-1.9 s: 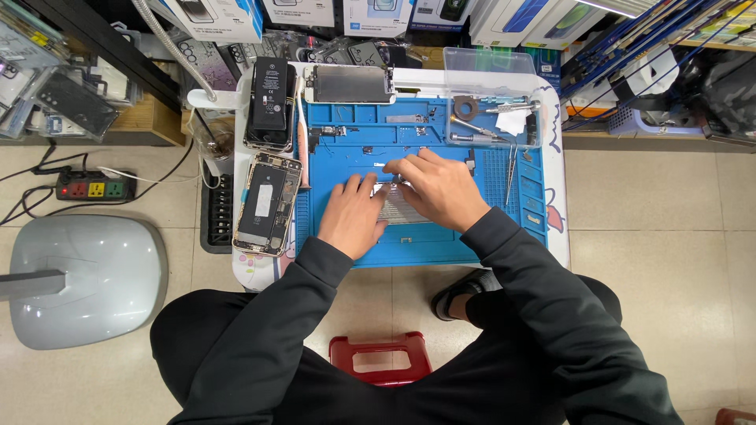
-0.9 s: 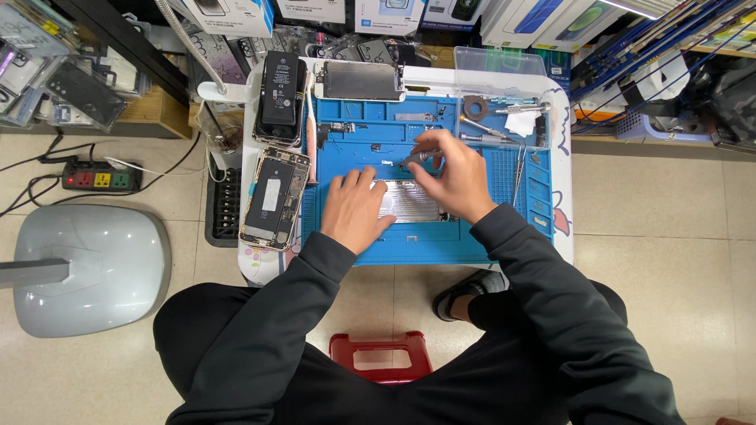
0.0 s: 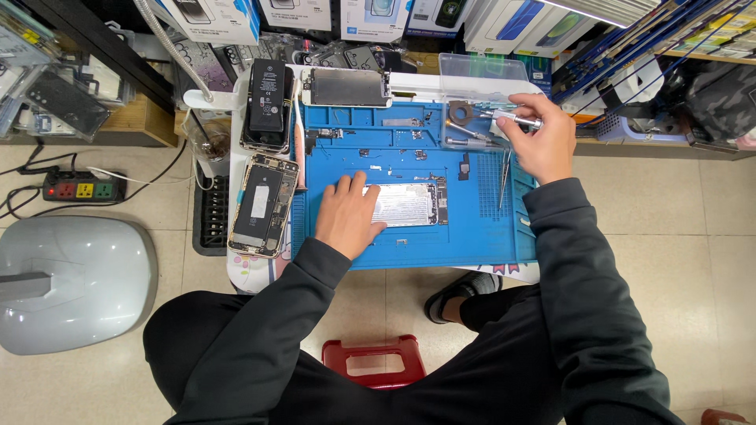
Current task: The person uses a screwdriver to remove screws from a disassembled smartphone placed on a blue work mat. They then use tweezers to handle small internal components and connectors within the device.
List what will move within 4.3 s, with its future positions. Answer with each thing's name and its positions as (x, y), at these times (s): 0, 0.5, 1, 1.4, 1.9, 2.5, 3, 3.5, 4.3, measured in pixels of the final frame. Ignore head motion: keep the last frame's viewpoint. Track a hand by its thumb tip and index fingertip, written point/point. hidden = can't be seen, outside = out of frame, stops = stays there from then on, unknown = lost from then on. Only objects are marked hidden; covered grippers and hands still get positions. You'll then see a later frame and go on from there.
silver precision screwdriver: (515, 118) (504, 129) (493, 135) stops
metal tweezers: (504, 178) (504, 178) (504, 178) (506, 179) (474, 163) (427, 147) (419, 152) (417, 154) (398, 178)
right hand: (502, 119)/(514, 100) (497, 132)/(497, 120) (504, 135)/(504, 131) (505, 170)/(505, 157) (495, 143)/(480, 136) (414, 157)/(412, 158) (407, 161)/(406, 166) (407, 159)/(403, 161) (386, 179)/(380, 177)

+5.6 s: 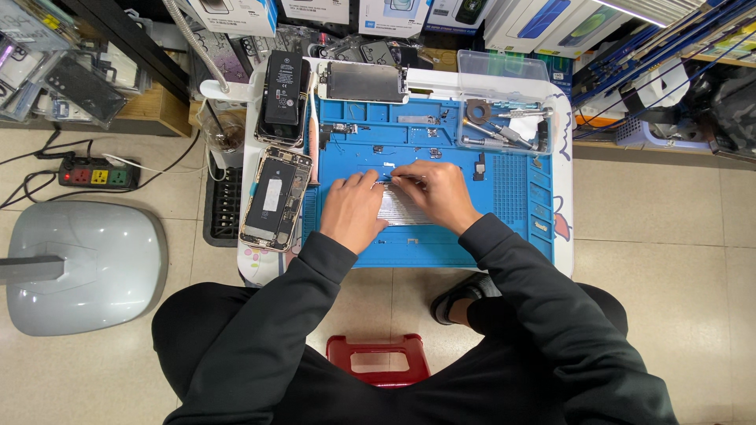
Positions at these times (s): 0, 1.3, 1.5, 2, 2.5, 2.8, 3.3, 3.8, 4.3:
metal tweezers: (410, 178) (424, 172) (424, 172) (426, 170) (418, 165) (419, 165) (415, 166) (412, 170) (438, 160)
right hand: (399, 178)/(394, 175) (415, 178)/(411, 177) (414, 179)/(410, 177) (414, 177)/(409, 177) (404, 170)/(400, 167) (404, 169)/(402, 167) (403, 173)/(400, 170) (401, 175)/(397, 171) (421, 162)/(416, 155)

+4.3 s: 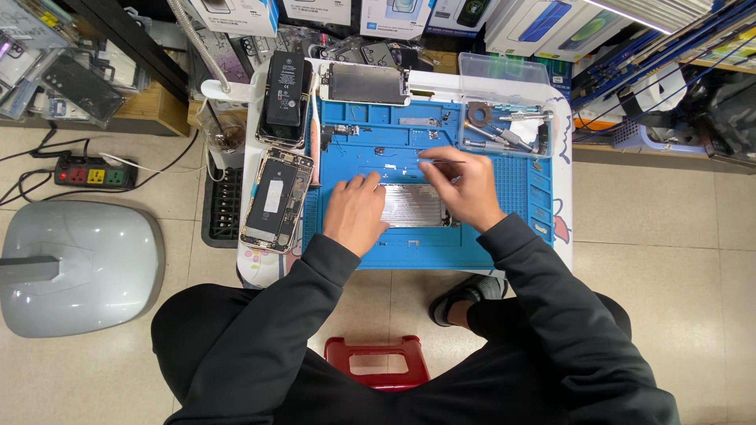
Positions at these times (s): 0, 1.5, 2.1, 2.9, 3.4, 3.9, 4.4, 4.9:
silver precision screwdriver: (514, 139) (514, 139) (520, 132) (453, 185) (444, 182) (468, 173) (421, 163) (393, 173)
metal tweezers: (442, 162) (523, 187) stops
left hand: (385, 224)/(379, 195) (372, 220)/(374, 191) (371, 218)/(376, 189) (372, 226)/(381, 181) (372, 226)/(378, 183) (374, 225)/(376, 187) (359, 222)/(364, 195) (362, 226)/(364, 201)
right hand: (424, 164)/(419, 157) (526, 144)/(528, 143) (519, 138)/(523, 132) (443, 184)/(441, 177) (441, 176)/(434, 180) (470, 159)/(448, 174) (402, 170)/(408, 161) (383, 182)/(379, 176)

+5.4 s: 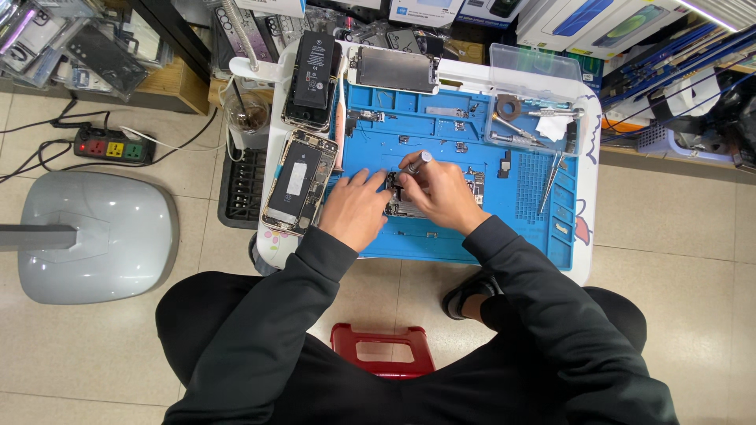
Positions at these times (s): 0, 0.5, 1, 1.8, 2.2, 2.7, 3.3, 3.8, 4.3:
silver precision screwdriver: (417, 164) (416, 165) (404, 169) (396, 179) (397, 181) (396, 182) (397, 182) (396, 177) (398, 173)
right hand: (404, 176)/(401, 167) (403, 177)/(401, 166) (397, 179)/(395, 157) (398, 184)/(380, 161) (403, 173)/(383, 156) (406, 175)/(385, 158) (404, 177)/(384, 160) (399, 177)/(399, 172) (401, 173)/(397, 165)

